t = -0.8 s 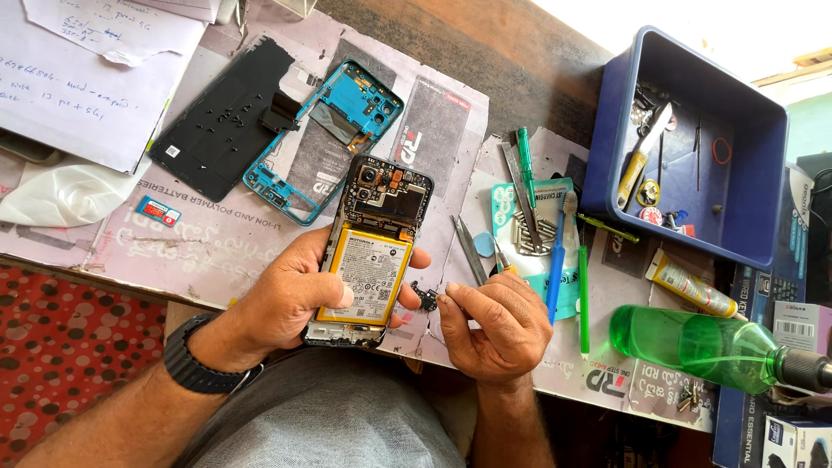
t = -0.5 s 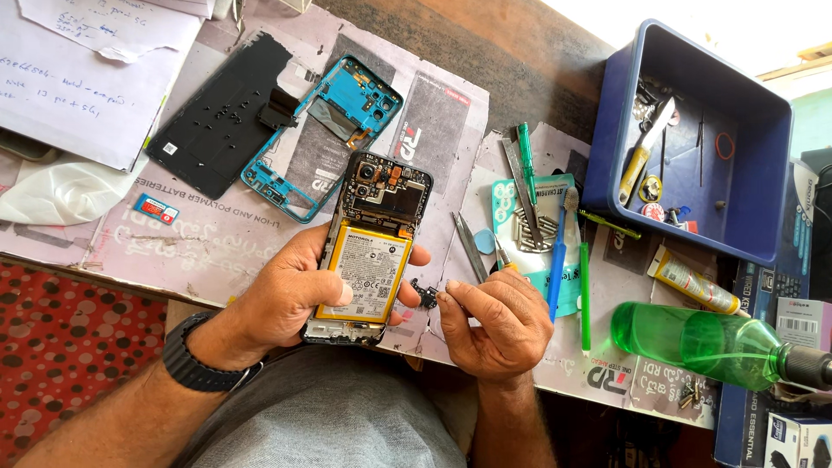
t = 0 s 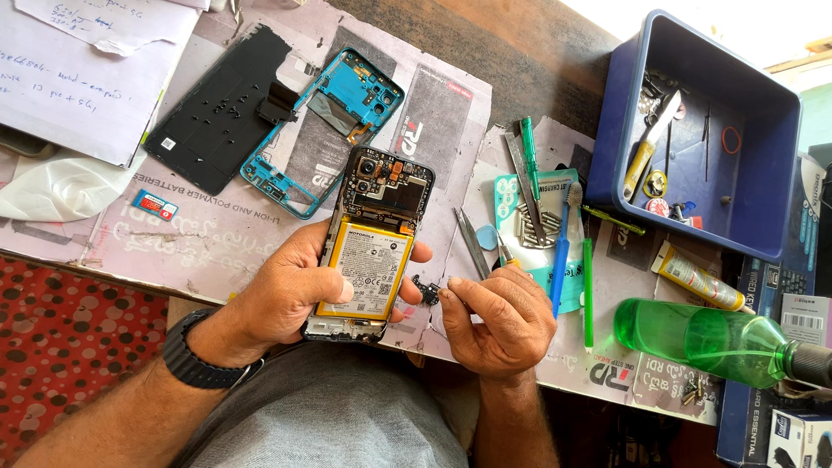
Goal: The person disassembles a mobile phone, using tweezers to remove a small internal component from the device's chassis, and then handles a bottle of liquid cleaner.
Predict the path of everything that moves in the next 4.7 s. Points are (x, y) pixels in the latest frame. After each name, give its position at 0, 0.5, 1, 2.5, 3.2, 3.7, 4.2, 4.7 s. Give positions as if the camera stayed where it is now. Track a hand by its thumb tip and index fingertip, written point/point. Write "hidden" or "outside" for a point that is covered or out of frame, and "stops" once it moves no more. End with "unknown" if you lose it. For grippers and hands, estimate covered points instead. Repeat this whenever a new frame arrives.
left hand: (344, 292)/(403, 227) (344, 293)/(403, 228) (351, 262)/(404, 227) (303, 222)/(402, 219) stops

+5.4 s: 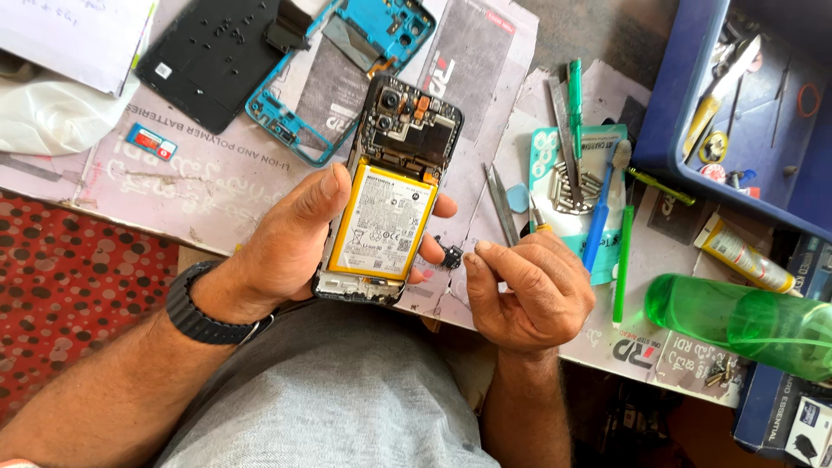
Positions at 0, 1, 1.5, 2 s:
opened smartphone with yellow-edged battery: (389, 190) (390, 196) (391, 200) (412, 205)
left hand: (322, 169)/(427, 174) (333, 172)/(429, 172) (338, 181)/(432, 184) (405, 240)/(448, 187)
right hand: (470, 244)/(487, 244) (466, 247)/(484, 244) (467, 246)/(485, 246) (616, 255)/(631, 246)

